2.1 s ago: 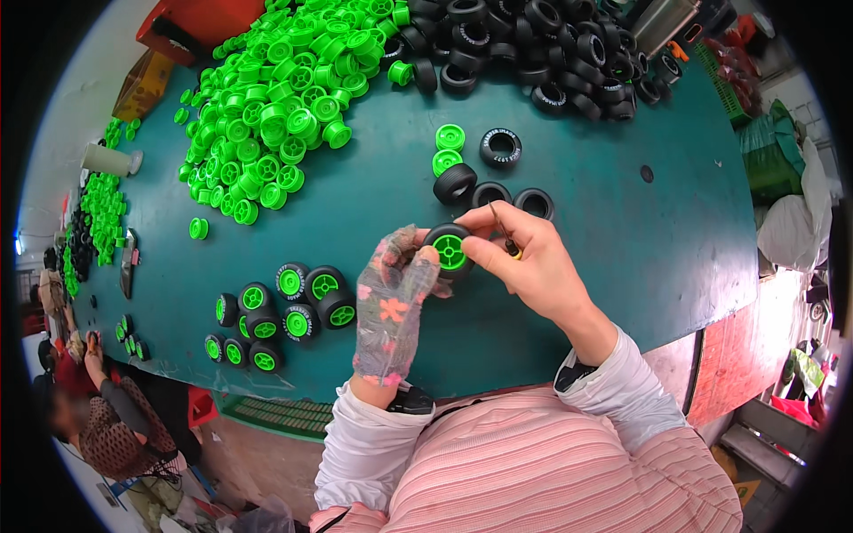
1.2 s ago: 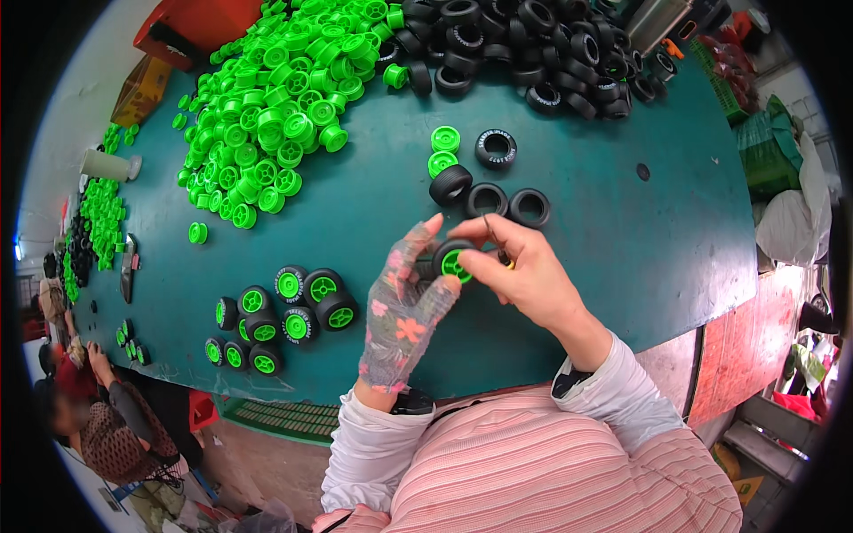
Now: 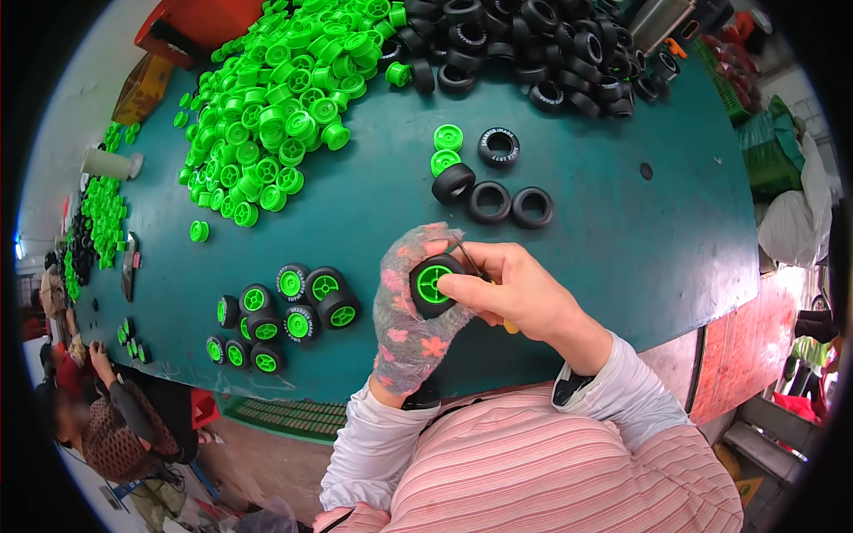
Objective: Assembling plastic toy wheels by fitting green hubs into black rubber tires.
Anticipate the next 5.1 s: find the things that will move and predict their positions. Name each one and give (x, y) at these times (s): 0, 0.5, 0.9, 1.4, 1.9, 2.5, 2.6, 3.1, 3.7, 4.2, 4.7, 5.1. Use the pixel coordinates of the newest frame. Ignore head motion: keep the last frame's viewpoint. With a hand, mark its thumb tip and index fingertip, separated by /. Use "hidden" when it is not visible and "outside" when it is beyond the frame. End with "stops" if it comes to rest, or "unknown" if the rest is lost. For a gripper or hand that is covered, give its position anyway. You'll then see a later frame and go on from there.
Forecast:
black toy wheel with green hub: (436, 284) (446, 274) (451, 262) (456, 268) (448, 276) (438, 270) (443, 276) (443, 262) (448, 274) (434, 265) (429, 270) (440, 277)
yellow-handled awl: (498, 304) (506, 313) (504, 298) (502, 280) (499, 263) (497, 272) (498, 269) (505, 265) (508, 271) (503, 271) (504, 277) (505, 281)
left hand: (488, 310)/(438, 239) (496, 320)/(434, 230) (479, 287)/(435, 222) (447, 287)/(420, 232) (487, 325)/(434, 230) (451, 299)/(427, 238) (425, 277)/(416, 239) (417, 270)/(420, 231) (420, 273)/(427, 246) (440, 298)/(411, 215) (437, 297)/(409, 235) (417, 301)/(416, 230)
right hand: (443, 279)/(440, 283) (450, 264)/(442, 267) (450, 264)/(451, 265) (460, 262)/(466, 276) (454, 266)/(461, 272) (441, 271)/(454, 269) (444, 277)/(460, 266) (460, 259)/(460, 261) (461, 278)/(467, 266) (451, 279)/(452, 253) (453, 282)/(446, 249) (454, 279)/(450, 257)

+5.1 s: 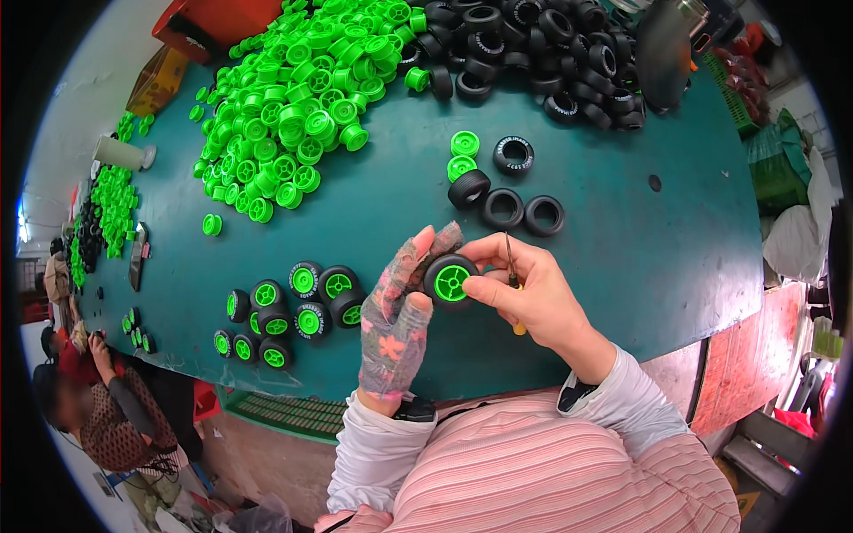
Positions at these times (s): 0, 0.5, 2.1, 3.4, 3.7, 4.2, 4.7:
yellow-handled awl: (514, 286) (506, 283) (505, 277) (505, 316) (513, 321) (512, 320) (518, 325)
left hand: (429, 303)/(430, 235) (428, 297)/(448, 245) (482, 306)/(446, 242) (270, 388)/(225, 388) (269, 355)/(234, 333) (288, 379)/(222, 363) (267, 321)/(241, 295)
right hand: (466, 283)/(461, 262) (455, 284)/(450, 263) (462, 269)/(452, 263) (447, 262)/(442, 268) (455, 269)/(451, 272) (453, 271)/(450, 272) (462, 275)/(458, 275)

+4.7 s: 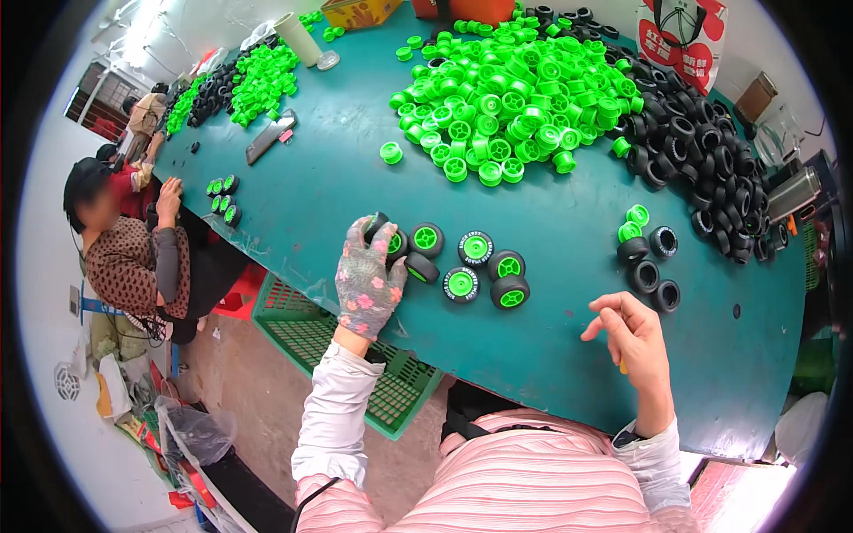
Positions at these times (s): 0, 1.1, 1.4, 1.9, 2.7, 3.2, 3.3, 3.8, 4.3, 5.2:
yellow-handled awl: (622, 365) (620, 365) hidden hidden hidden (434, 348) (433, 351) hidden hidden (659, 337)
black toy wheel with green hub: (476, 249) (476, 249) (463, 236) (399, 203) (375, 226) hidden hidden hidden hidden hidden
black toy wheel with green hub: (460, 284) (460, 284) (438, 265) (291, 330) hidden hidden hidden hidden hidden hidden
black toy wheel with green hub: (507, 266) (507, 266) (507, 266) (491, 269) (492, 274) (350, 363) hidden hidden hidden hidden
black toy wheel with green hub: (510, 293) (510, 293) (510, 293) (493, 294) (491, 301) (368, 385) hidden hidden hidden hidden
black rubber tire: (633, 249) (633, 249) (633, 249) (633, 249) (633, 249) (633, 249) (633, 249) (633, 249) (633, 249) (618, 290)
bunch of green plastic hubs: hidden hidden hidden hidden hidden hidden hidden (507, 160) (483, 157) (618, 203)
left hand: (395, 263)/(392, 227) (465, 307)/(460, 231) (448, 283)/(452, 232) (313, 320)/(284, 312) (389, 231)/(381, 205) (343, 363)/(348, 366) (357, 363)/(361, 365) (301, 332)/(295, 322) (477, 194)/(454, 129) (578, 232)/(573, 171)
right hand: (604, 308)/(595, 308) (604, 308)/(595, 308) (543, 321)/(565, 268) (486, 312)/(498, 256) (482, 311)/(502, 263) (371, 398)/(355, 342) (361, 396)/(349, 340) (620, 297)/(646, 267) (643, 292)/(665, 269) (594, 325)/(610, 283)

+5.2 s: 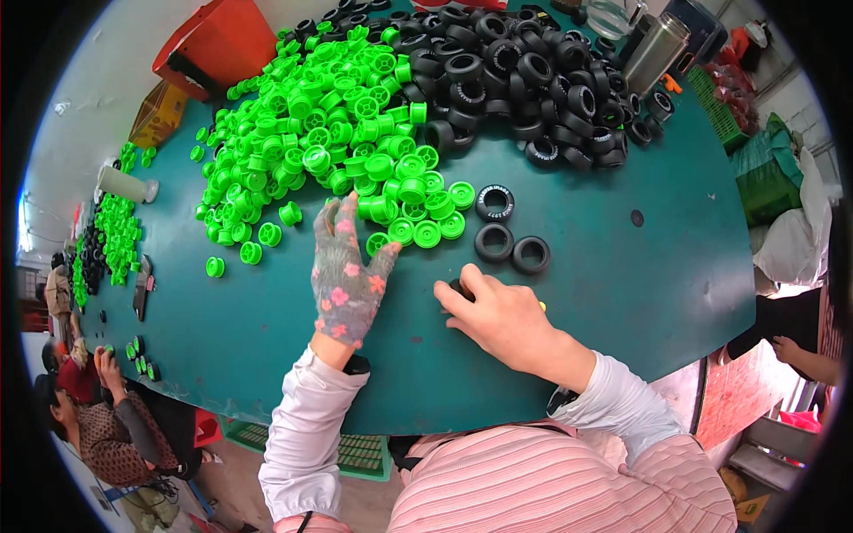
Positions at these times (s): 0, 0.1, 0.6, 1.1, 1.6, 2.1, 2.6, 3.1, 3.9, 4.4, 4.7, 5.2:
yellow-handled awl: (541, 306) (536, 307) hidden hidden hidden (470, 321) hidden hidden hidden (469, 299) (459, 307) (458, 304)
black rubber tire: (462, 288) (455, 289) (451, 314) (434, 311) (416, 307) (400, 312) (418, 311) (423, 305) (415, 298) (400, 314) (402, 315) (413, 308)
green plastic hub: (378, 245) (378, 245) (409, 288) (407, 285) (481, 259) (417, 310) (430, 315) (429, 311) (414, 296) (401, 319) (410, 322) (411, 319)
left hand: (396, 248)/(353, 197) (386, 264)/(345, 218) (409, 310)/(401, 267) (409, 342)/(389, 309) (428, 332)/(414, 274) (369, 306)/(392, 282) (434, 320)/(418, 283) (443, 312)/(419, 276) (402, 320)/(409, 275) (407, 316)/(395, 292) (407, 315)/(391, 292) (417, 317)/(399, 293)
right hand: (462, 329)/(448, 286) (456, 329)/(440, 289) (472, 308)/(472, 274) (411, 303)/(405, 267) (481, 274)/(484, 246) (425, 331)/(421, 294) (440, 333)/(426, 296) (442, 313)/(431, 291) (420, 325)/(419, 289) (423, 302)/(423, 290) (413, 316)/(413, 291) (409, 309)/(421, 291)

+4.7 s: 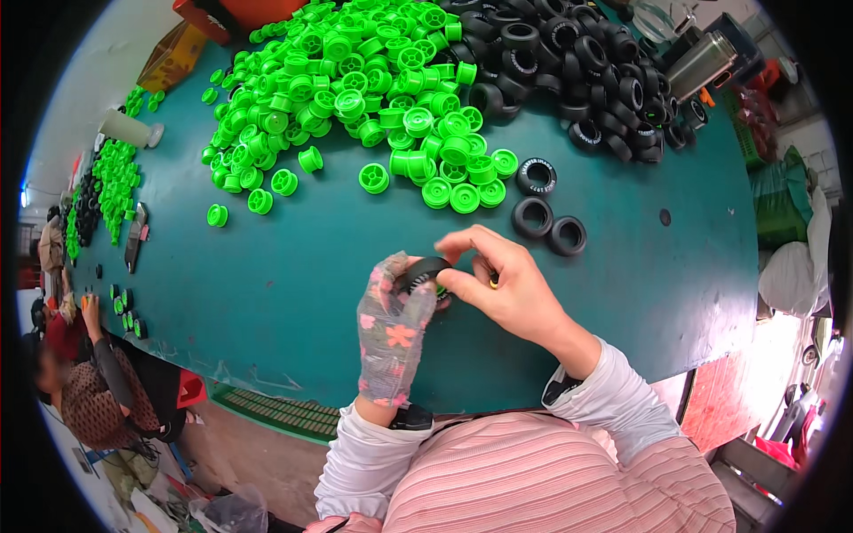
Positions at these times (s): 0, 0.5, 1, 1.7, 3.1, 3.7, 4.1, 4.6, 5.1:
yellow-handled awl: (493, 278) (493, 276) (490, 275) (498, 288) (503, 278) (499, 274) (500, 272) (508, 268) (513, 277)
black rubber tire: (429, 281) (442, 275) (440, 276) (441, 275) (447, 276) (441, 279) (445, 268) stops
green plastic hub: (439, 289) (440, 286) (441, 284) (446, 282) (448, 284) (441, 284) (445, 272) (450, 276) (451, 276)
left hand: (434, 282)/(418, 256) (445, 284)/(426, 257) (441, 287)/(422, 256) (447, 284)/(428, 253) (432, 272)/(427, 255) (437, 279)/(432, 257) (426, 265)/(422, 246) stops
right hand: (443, 283)/(444, 256) (440, 275)/(453, 258) (443, 268)/(452, 261) (447, 270)/(456, 270) (457, 280)/(468, 269) (452, 280)/(458, 271) (455, 281)/(459, 274) (460, 273)/(467, 264) (465, 278)/(471, 261)

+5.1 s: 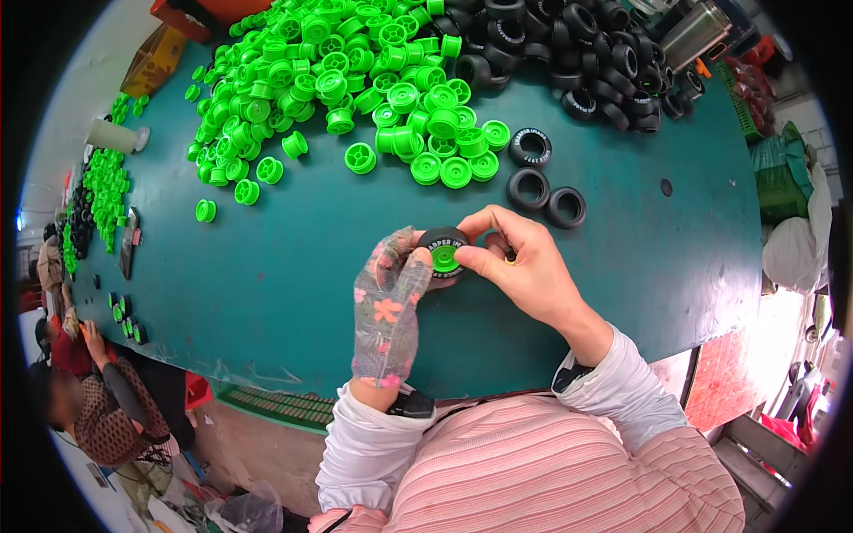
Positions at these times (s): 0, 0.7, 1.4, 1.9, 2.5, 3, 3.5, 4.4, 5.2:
yellow-handled awl: (510, 255) hidden hidden (449, 258) (441, 258) hidden hidden hidden hidden
black rubber tire: (444, 252) (442, 249) (445, 258) (416, 254) (416, 258) (423, 250) (429, 244) stops
green plastic hub: (445, 257) (444, 253) (445, 262) (415, 259) (420, 265) (428, 257) (432, 248) stops
left hand: (424, 248)/(424, 230) (426, 250)/(424, 234) (428, 253)/(428, 239) (416, 262)/(399, 224) (427, 263)/(400, 225) (436, 255)/(415, 216) (438, 246)/(420, 209) (437, 246)/(417, 211) (441, 242)/(424, 204)
right hand: (460, 258)/(466, 240) (456, 253)/(461, 244) (458, 271)/(461, 241) (457, 257)/(466, 256) (448, 267)/(464, 271) (453, 248)/(455, 268) (460, 245)/(463, 228) (456, 254)/(455, 223) (455, 249)/(455, 227)

